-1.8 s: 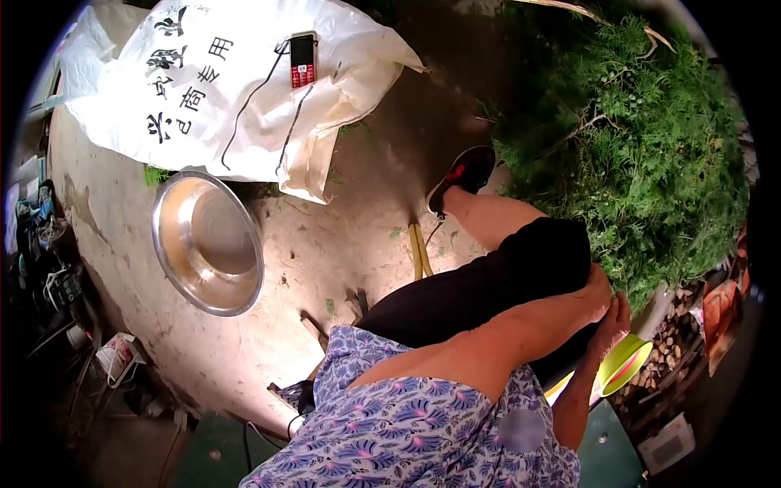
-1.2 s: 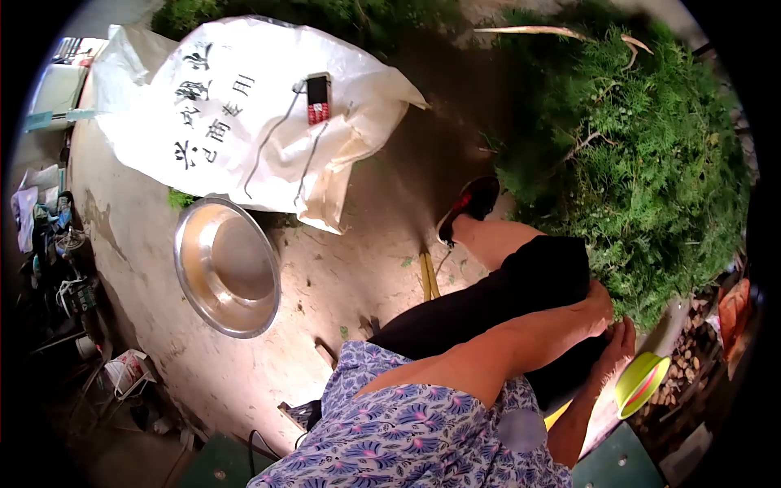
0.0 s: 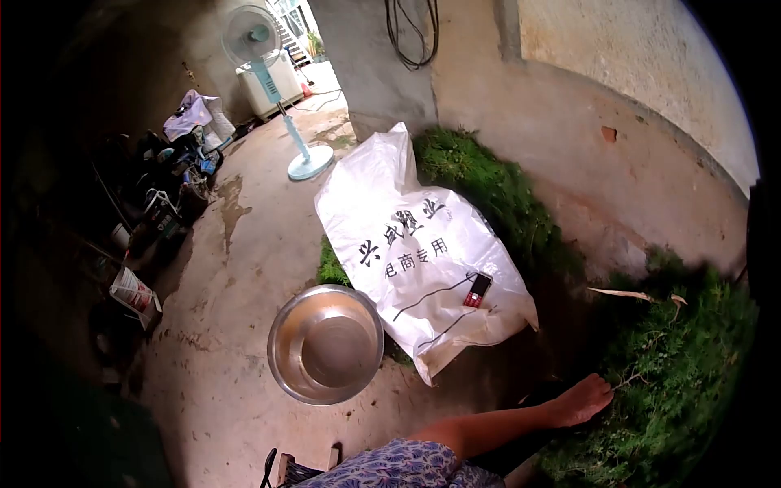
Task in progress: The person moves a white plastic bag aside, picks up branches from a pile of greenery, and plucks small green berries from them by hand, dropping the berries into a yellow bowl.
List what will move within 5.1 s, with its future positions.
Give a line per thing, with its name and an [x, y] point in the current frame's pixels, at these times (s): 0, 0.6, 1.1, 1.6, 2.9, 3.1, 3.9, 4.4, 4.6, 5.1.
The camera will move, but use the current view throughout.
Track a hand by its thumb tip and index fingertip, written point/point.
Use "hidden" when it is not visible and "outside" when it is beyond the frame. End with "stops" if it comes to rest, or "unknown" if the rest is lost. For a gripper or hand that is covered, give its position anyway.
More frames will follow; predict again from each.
white plastic bag with black lettering: [417, 250] [417, 250] [417, 250] [417, 250] [409, 265] [408, 263] [410, 251] [409, 254] [407, 258] [407, 248]
red and black mobile phone: [477, 290] [477, 290] [477, 290] [477, 290] [478, 294] [478, 289] [477, 314] [478, 298] [478, 295] [468, 272]
left hand: [598, 406]/[603, 397] [591, 394]/[594, 385] [447, 302]/[440, 294] [410, 222]/[402, 206] [363, 154]/[359, 159] [360, 148]/[357, 151] [432, 204]/[418, 195] [415, 328]/[400, 330] [420, 322]/[416, 324] [403, 302]/[402, 303]
right hand: outside/[621, 484] outside/[609, 472] [600, 435]/[600, 430] [536, 335]/[536, 334] [522, 305]/[525, 305] [524, 301]/[527, 300] [522, 299]/[525, 303] [521, 276]/[523, 284] [522, 275]/[524, 280] [510, 256]/[512, 257]

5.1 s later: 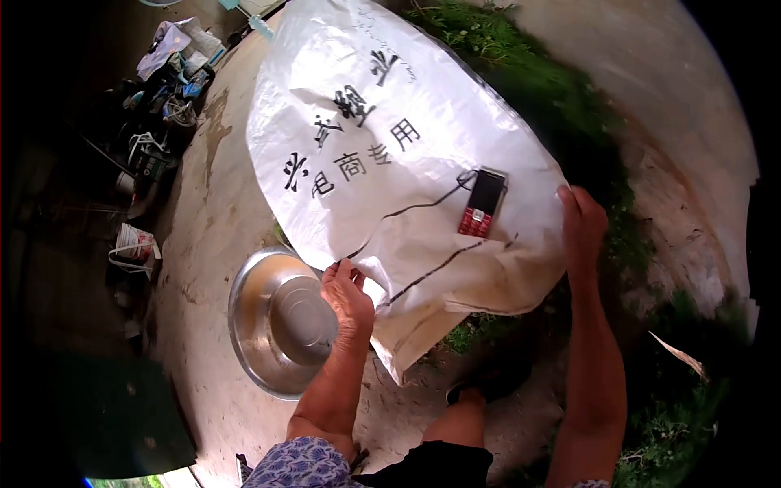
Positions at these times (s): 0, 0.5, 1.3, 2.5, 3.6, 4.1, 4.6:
white plastic bag with black lettering: [384, 152] [385, 145] [388, 161] [365, 160] stops
red and black mobile phone: [482, 203] [485, 201] [460, 177] [440, 179] stops
left hand: [345, 262]/[346, 261] [386, 263]/[347, 250] [338, 251]/[327, 227] [446, 213]/[431, 196] [613, 453]/[614, 443] outside outside
right hand: [565, 192]/[568, 192] [589, 185]/[592, 182] [580, 169]/[574, 154] [529, 420]/[531, 411] outside outside unknown

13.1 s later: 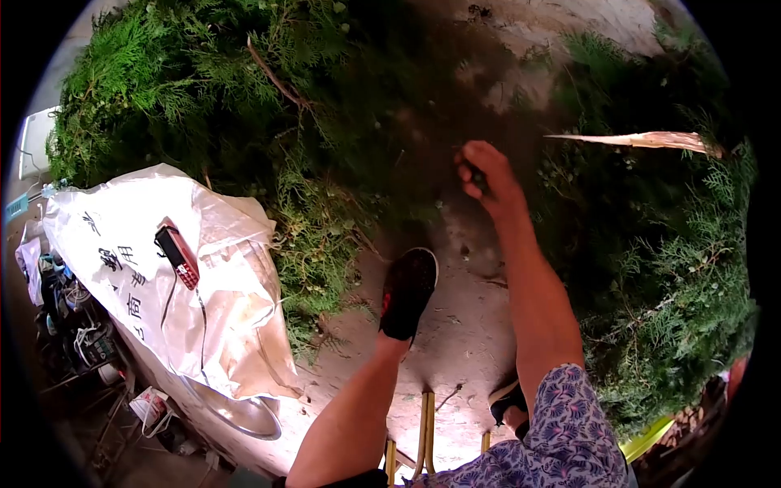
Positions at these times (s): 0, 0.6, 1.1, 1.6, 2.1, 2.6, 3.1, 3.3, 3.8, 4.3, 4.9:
handful of small green berries: hidden hidden [489, 307] [653, 481] hidden outside outside outside outside outside outside

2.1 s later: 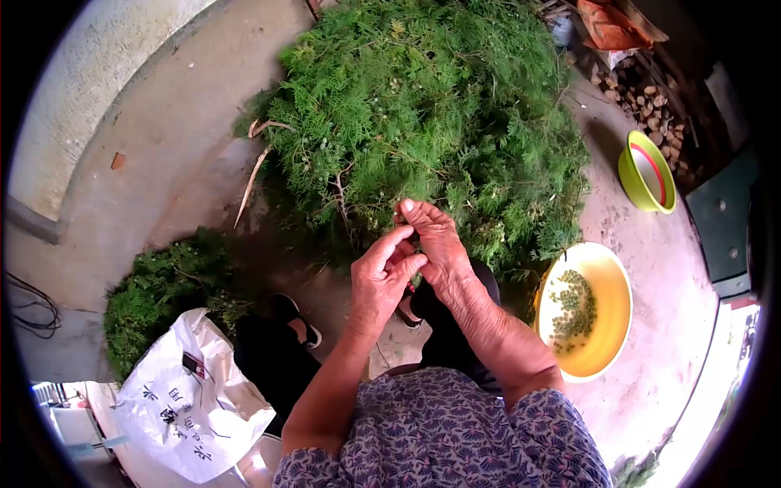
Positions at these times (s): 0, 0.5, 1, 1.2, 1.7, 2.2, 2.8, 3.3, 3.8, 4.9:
handful of small green berries: [410, 234] [435, 255] [404, 274] [399, 287] [388, 285] [405, 286] [409, 279] [535, 284] hidden hidden
left hand: [422, 259]/[411, 235] [408, 269]/[417, 267] [391, 279]/[390, 261] [389, 283]/[387, 267] [372, 273]/[371, 275] [366, 273]/[372, 276] [380, 289]/[387, 282] [365, 281]/[375, 283] [316, 274]/[323, 272] [230, 235]/[239, 231]
right hand: [407, 200]/[402, 207] [445, 222]/[431, 230] [419, 244]/[402, 249] [407, 252]/[393, 259] [394, 265]/[387, 268] [409, 262]/[396, 261] [440, 248]/[399, 250] [560, 264]/[540, 260] [580, 305]/[570, 306] [344, 225]/[351, 220]

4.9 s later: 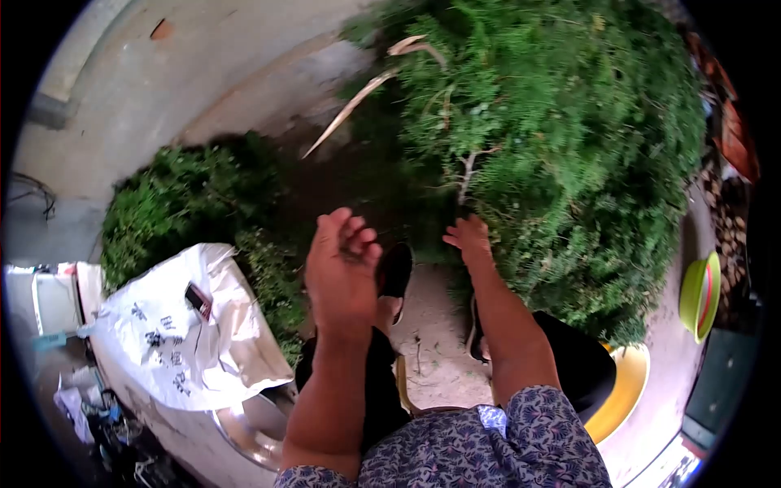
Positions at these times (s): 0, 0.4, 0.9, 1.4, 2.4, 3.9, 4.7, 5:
leafy cypress branch with berries: [471, 159] [475, 164] [568, 196] [738, 295] [693, 385] [677, 328] stops
left hand: [323, 219]/[340, 214] [279, 227]/[294, 222] [291, 226]/[301, 225] [412, 242]/[414, 227] [680, 424]/[692, 424] [673, 341]/[673, 335] [670, 351]/[672, 345] [671, 349]/[670, 342]
right hand: [456, 219]/[461, 211] [454, 220]/[466, 232] [584, 249]/[576, 261] [707, 372]/[691, 367] [660, 403]/[651, 405] [680, 343]/[680, 336] [681, 342]/[672, 342] [679, 342]/[672, 335]

